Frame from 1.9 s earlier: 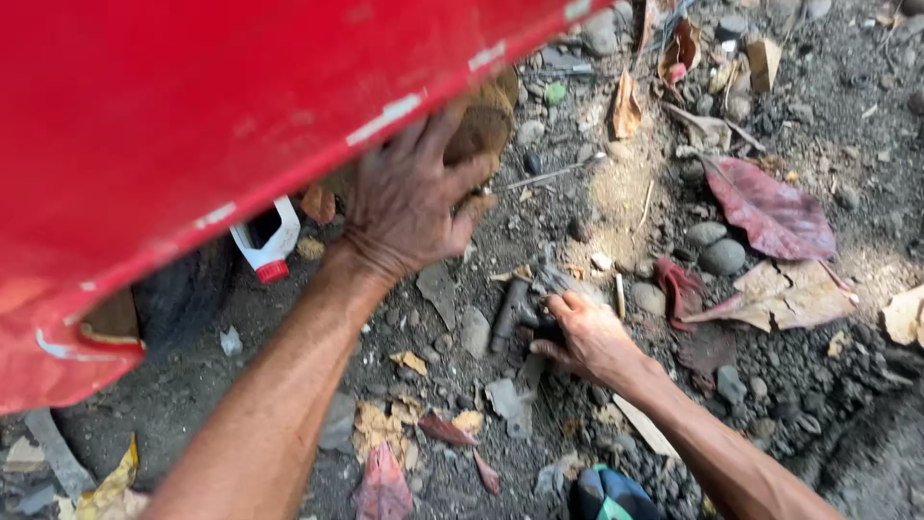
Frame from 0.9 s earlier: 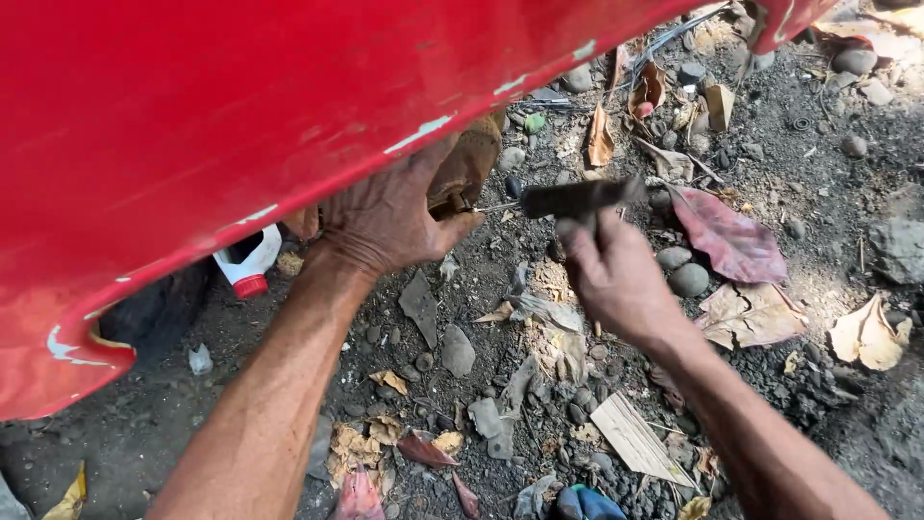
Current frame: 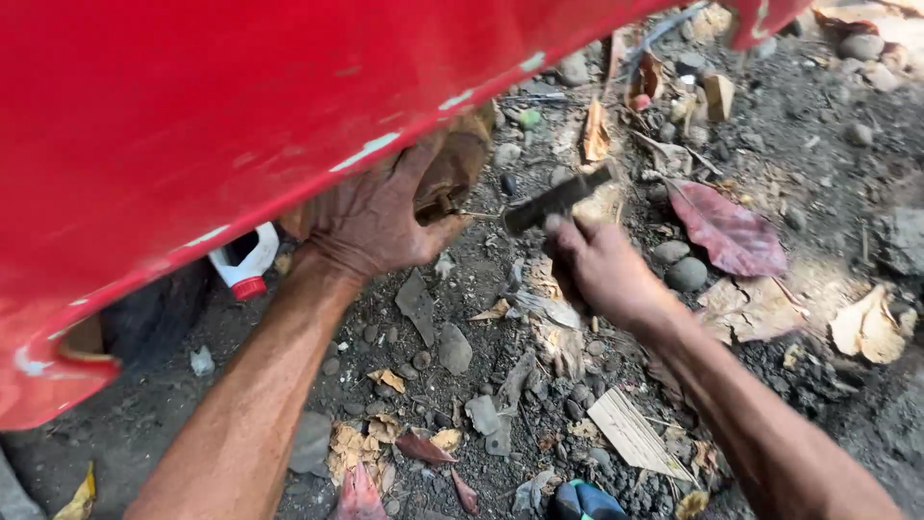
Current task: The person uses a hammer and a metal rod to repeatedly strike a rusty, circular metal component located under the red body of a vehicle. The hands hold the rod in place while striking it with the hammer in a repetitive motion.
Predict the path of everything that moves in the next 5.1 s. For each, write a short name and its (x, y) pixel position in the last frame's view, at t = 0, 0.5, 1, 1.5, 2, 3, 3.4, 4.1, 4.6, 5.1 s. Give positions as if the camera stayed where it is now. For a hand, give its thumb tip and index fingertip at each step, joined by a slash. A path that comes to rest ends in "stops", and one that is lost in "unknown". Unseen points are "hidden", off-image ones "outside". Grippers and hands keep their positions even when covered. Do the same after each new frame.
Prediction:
metal hammer: (560, 202) (630, 188) (568, 195) (495, 233) (504, 259) (505, 333) (505, 333) (512, 326) (699, 206) (566, 191)
thin metal rod (wrench): (482, 215) (488, 215) (461, 219) (448, 225) (448, 226) (449, 228) (470, 197) (523, 175) (516, 178) (483, 208)
left hand: (469, 212)/(459, 112) (452, 205)/(448, 111) (462, 212)/(433, 94) (456, 216)/(427, 109) (442, 204)/(416, 89) (447, 234)/(394, 97) (449, 215)/(414, 101) (473, 198)/(446, 101) (471, 205)/(463, 141) (457, 199)/(469, 154)
right hand: (546, 219)/(559, 261) (618, 186)/(556, 190) (563, 195)/(567, 240) (496, 237)/(506, 283) (491, 272)/(492, 279) (467, 235)/(464, 237) (497, 190)/(495, 180) (537, 331)/(536, 313) (640, 240)/(642, 205) (580, 212)/(587, 237)

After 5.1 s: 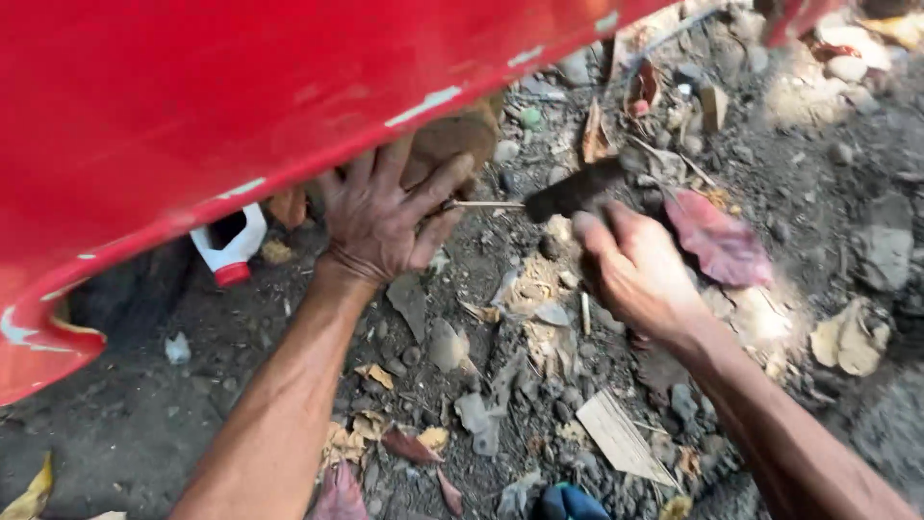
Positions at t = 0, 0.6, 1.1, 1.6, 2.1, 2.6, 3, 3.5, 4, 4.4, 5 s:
metal hammer: (577, 192) (593, 163) (525, 217) (511, 255) (491, 335) (491, 335) (493, 328) (489, 337) (657, 182) (675, 180) (551, 202)
thin metal rod (wrench): (488, 204) (487, 205) (467, 214) (472, 209) (477, 203) (483, 198) (496, 195) (497, 195) (498, 200) (490, 204) (469, 212)
left hand: (461, 193)/(478, 148) (467, 195)/(468, 139) (469, 194)/(472, 140) (461, 197)/(457, 130) (466, 200)/(445, 123) (467, 199)/(453, 124) (463, 198)/(470, 138) stops
right hand: (586, 214)/(590, 239) (585, 181)/(570, 225) (540, 223)/(548, 254) (512, 272)/(521, 278) (444, 259)/(443, 231) (526, 195)/(523, 182) (507, 337)/(519, 320) (522, 348)/(509, 333) (627, 201)/(595, 227) (642, 192)/(616, 213) (551, 212)/(547, 251)

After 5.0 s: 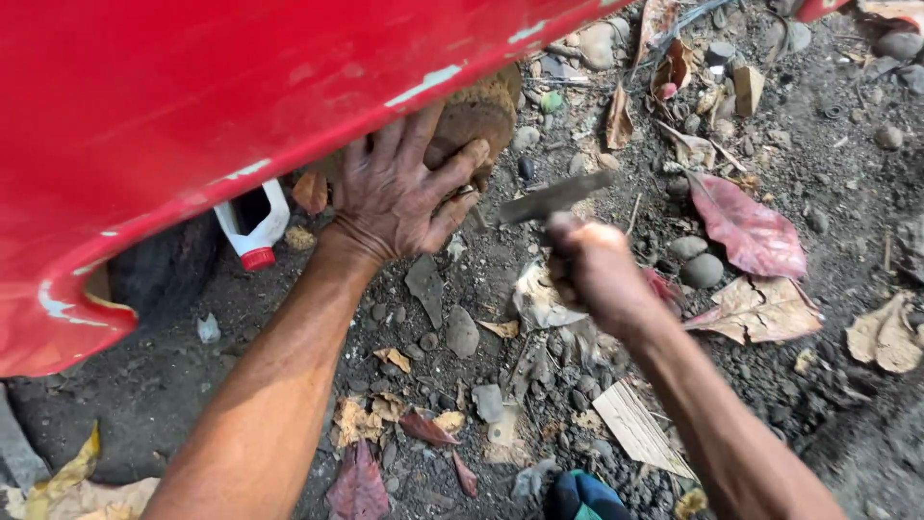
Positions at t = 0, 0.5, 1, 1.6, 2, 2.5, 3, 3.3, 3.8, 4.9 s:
metal hammer: (557, 201) (573, 194) (511, 287) (496, 337) (496, 337) (496, 337) (495, 333) (491, 325) (515, 174) (639, 202)
thin metal rod (wrench): (478, 212) hidden hidden (462, 232) (525, 167) (521, 166) (533, 159) (530, 154) (506, 174) (526, 189)
left hand: (469, 195)/(476, 145) (468, 197)/(472, 143) (465, 199)/(470, 146) (468, 203)/(474, 137) (469, 201)/(476, 145) (471, 204)/(477, 148) (473, 188)/(478, 134) (474, 190)/(477, 122) (462, 190)/(471, 133) (471, 197)/(486, 147)
right hand: (560, 212)/(556, 250) (574, 215)/(559, 235) (510, 299)/(526, 293) (466, 253)/(465, 248) (560, 165)/(575, 168) (557, 153)/(559, 149) (524, 354)/(523, 332) (532, 350)/(531, 340) (588, 215)/(570, 173) (620, 219)/(610, 216)

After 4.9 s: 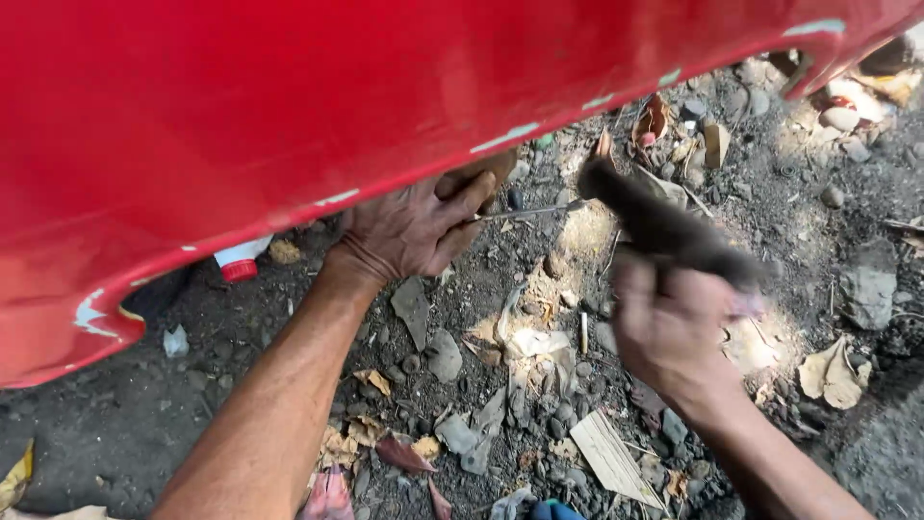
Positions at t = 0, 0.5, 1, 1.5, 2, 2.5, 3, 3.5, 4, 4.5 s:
metal hammer: (670, 234) (663, 189) (767, 179) (675, 211) (569, 226) (553, 217) (611, 208) (623, 225) (632, 223) (676, 205)
thin metal rod (wrench): (531, 212) (518, 210) (521, 215) (515, 225) (492, 230) (486, 236) (495, 239) (470, 240) (470, 236) (480, 234)
left hand: (476, 215)/(497, 170) (482, 219)/(498, 174) (480, 219)/(491, 176) (473, 214)/(488, 177) (474, 219)/(484, 181) (479, 217)/(490, 178) (472, 221)/(488, 184) (466, 216)/(477, 168) (462, 215)/(457, 162) (460, 218)/(455, 143)
right hand: (628, 248)/(617, 244) (613, 226)/(613, 196) (720, 206)/(703, 213) (632, 224)/(618, 244) (554, 256)/(561, 286) (556, 234)/(554, 264) (601, 229)/(596, 262) (597, 235)/(586, 264) (613, 213)/(590, 254) (640, 202)/(623, 238)

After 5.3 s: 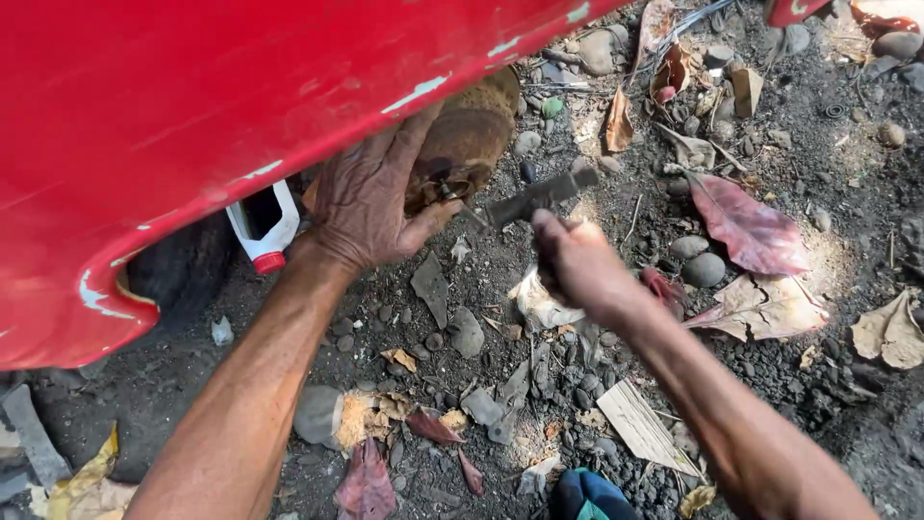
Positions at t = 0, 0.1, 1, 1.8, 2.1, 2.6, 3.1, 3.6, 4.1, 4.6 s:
metal hammer: (541, 199) (583, 186) (509, 331) stops
thin metal rod (wrench): (474, 215) (473, 220) (489, 224) (518, 200) (586, 291) (586, 181) (571, 150) (556, 117) (478, 182) (476, 183)
rusty round brake drum: (459, 139) (459, 139) (459, 139) (459, 139) (422, 142) (436, 128) (441, 142) (414, 136) (401, 166) (401, 166)
left hand: (456, 203)/(429, 102) (456, 204)/(416, 104) (461, 218)/(468, 223) (448, 176)/(423, 91) (524, 172)/(514, 86) (362, 207)/(386, 219) (404, 108)/(382, 126) (436, 165)/(366, 88) (499, 203)/(402, 74) (472, 180)/(399, 76)
right hand: (538, 212)/(537, 250) (577, 198)/(569, 234) (502, 242)/(504, 244) (514, 227)/(532, 229) (568, 300)/(577, 305) (576, 222)/(598, 232) (494, 118)/(517, 151) (542, 144)/(551, 158) (495, 163)/(517, 167) (504, 173)/(519, 184)

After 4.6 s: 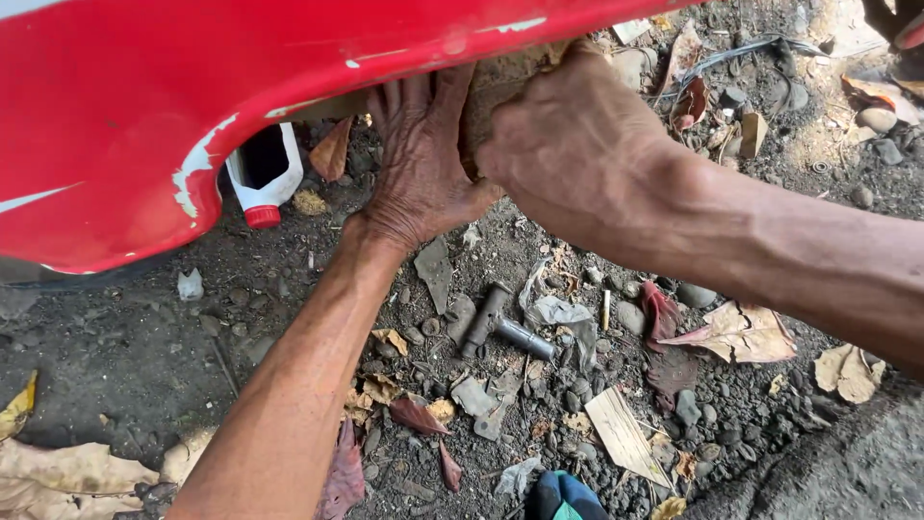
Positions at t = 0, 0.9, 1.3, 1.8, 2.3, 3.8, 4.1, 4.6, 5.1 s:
metal hammer: (501, 325) (501, 325) (501, 325) (494, 314) (563, 298) (633, 140) (645, 134) (660, 163) (685, 195)
thin metal rod (wrench): (530, 169) (525, 170) (554, 153) (588, 133) (575, 140) (546, 161) (558, 165) (568, 173) (568, 165)
left hand: (515, 167)/(474, 44) (516, 187)/(503, 112) (502, 188)/(499, 112) (520, 169)/(512, 53) (527, 165)/(520, 65) (519, 171)/(525, 125) (519, 176)/(517, 135) (516, 174)/(523, 135) (522, 176)/(539, 114)
right hand: (565, 163)/(582, 175) (558, 133)/(575, 138) (568, 147)/(575, 111) (524, 343)/(521, 314) (564, 320)/(575, 319) (636, 166)/(649, 153) (649, 157)/(640, 138) (622, 188)/(649, 196) (665, 252)/(663, 250)

